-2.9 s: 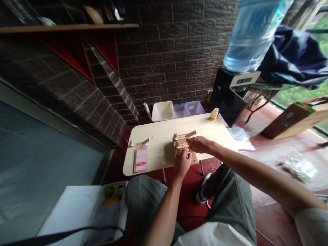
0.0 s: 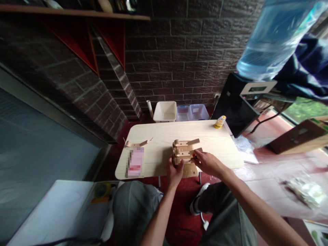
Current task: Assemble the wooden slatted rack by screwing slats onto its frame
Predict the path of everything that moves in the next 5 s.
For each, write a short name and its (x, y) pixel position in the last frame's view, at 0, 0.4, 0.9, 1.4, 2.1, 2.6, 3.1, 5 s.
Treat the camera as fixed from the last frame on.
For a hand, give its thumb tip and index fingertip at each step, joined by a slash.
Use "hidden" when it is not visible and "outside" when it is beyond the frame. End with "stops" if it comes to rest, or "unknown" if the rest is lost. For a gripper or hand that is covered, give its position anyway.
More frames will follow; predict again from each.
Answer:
yellow and black screwdriver: (195, 158) (193, 159) (190, 156) (190, 156) (189, 154) (188, 158) (190, 160) hidden
right hand: (194, 160)/(193, 158) (193, 162)/(190, 157) (196, 161)/(189, 155) (194, 161)/(190, 156) (194, 158)/(191, 153) (188, 159)/(189, 158) (190, 163)/(190, 159) unknown

